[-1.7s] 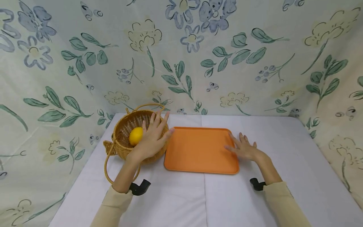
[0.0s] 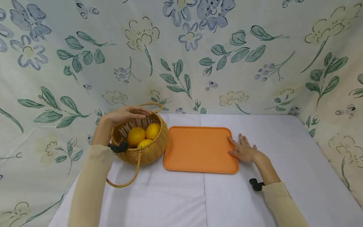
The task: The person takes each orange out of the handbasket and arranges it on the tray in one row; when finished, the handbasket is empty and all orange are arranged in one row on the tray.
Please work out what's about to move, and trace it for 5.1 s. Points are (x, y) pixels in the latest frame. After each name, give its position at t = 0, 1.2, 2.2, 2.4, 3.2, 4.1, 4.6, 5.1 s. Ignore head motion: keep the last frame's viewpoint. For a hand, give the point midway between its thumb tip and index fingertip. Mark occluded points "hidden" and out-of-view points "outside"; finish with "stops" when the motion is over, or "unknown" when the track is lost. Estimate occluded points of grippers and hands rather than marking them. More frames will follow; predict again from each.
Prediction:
yellow-orange orange: (153, 131) (152, 131) (151, 130) (151, 130) (150, 130) (148, 130) (150, 127) (140, 118)
left hand: (150, 116) (156, 130) (153, 129) (154, 129) (153, 128) (152, 128) (153, 125) (142, 116)

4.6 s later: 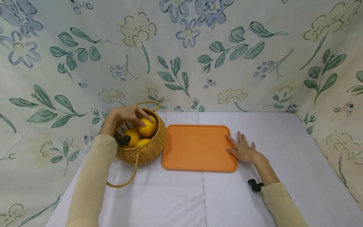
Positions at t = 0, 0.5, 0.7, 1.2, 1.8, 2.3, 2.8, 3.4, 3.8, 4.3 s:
yellow-orange orange: (147, 125) (138, 116) (143, 108) (187, 113) (185, 127) (183, 128) (180, 127) stops
left hand: (151, 124) (140, 114) (143, 108) (186, 113) (192, 124) (190, 125) (185, 125) stops

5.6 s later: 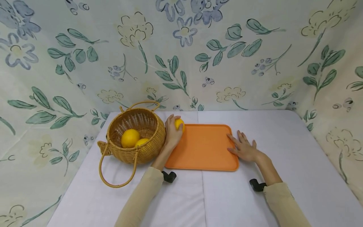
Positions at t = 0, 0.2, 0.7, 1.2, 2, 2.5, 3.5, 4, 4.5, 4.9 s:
yellow-orange orange: (130, 138) (130, 138) (130, 138) (130, 138) (130, 138) (130, 138) (137, 133) (139, 132) stops
left hand: (184, 121) (185, 119) (178, 108) (143, 89) (139, 115) (142, 125) (144, 129) stops

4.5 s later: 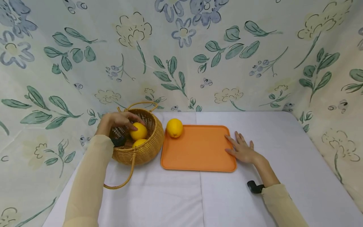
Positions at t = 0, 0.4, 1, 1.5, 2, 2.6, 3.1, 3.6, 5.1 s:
yellow-orange orange: (138, 132) (137, 132) (138, 132) (140, 133) (140, 133) (139, 132) (138, 131) (139, 132) (170, 104)
left hand: (143, 128) (142, 128) (143, 128) (143, 128) (144, 129) (143, 129) (143, 129) (144, 130) (173, 101)

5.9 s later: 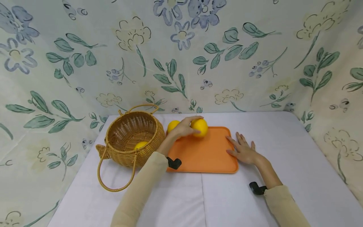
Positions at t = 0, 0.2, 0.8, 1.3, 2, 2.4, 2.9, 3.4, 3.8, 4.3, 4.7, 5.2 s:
yellow-orange orange: (199, 127) (197, 130) (193, 130) (191, 130) stops
left hand: (205, 125) (203, 127) (199, 127) (197, 127) (194, 126) (194, 126) (195, 127) (195, 126) (193, 117) (155, 108) (144, 123) (148, 134)

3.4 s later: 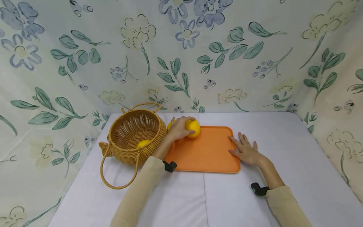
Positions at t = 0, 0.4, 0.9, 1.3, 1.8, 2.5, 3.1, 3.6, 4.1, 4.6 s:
left hand: (198, 125) (196, 116) (159, 106) (147, 121) (151, 133) (149, 142) (148, 142) (149, 142) stops

